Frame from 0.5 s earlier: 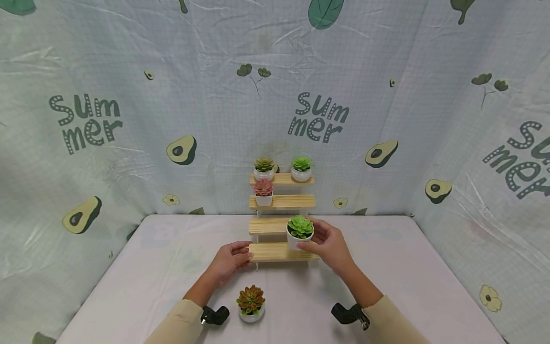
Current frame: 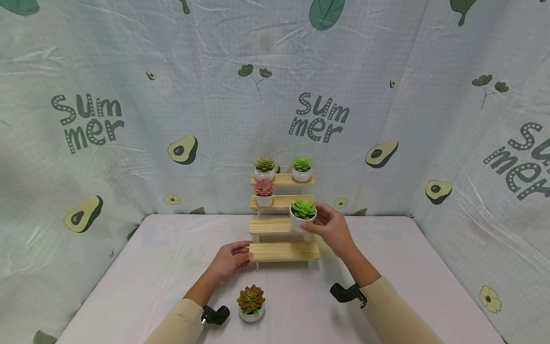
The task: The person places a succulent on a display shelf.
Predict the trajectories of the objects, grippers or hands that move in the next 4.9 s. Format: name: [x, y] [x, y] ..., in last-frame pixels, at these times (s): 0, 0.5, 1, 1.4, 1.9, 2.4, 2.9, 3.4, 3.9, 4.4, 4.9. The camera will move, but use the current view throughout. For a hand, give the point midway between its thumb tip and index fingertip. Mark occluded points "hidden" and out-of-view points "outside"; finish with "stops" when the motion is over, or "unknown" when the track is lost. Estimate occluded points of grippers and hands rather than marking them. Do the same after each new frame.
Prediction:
green succulent in round white pot: [302, 215] [304, 199] [304, 191] stops
right hand: [301, 213] [302, 198] [302, 190] [303, 189] [301, 190] [302, 190] [305, 195] [306, 212] [293, 244] [274, 276] [256, 293]

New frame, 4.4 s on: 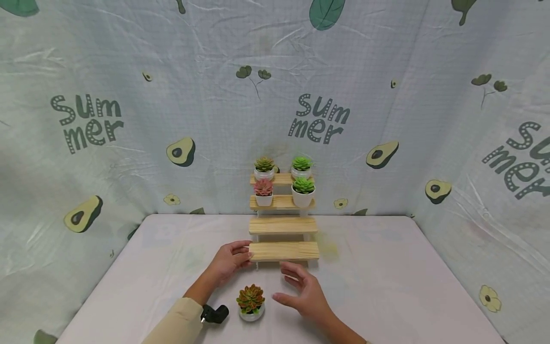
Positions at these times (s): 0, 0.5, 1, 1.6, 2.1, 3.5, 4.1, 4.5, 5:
orange-brown succulent in white pot: [251, 303] [251, 303] [251, 303] [251, 302] [254, 297] [266, 232] [266, 221] stops
right hand: [275, 276] [256, 293] [246, 298] [247, 302] [249, 297] [262, 231] [261, 220] stops

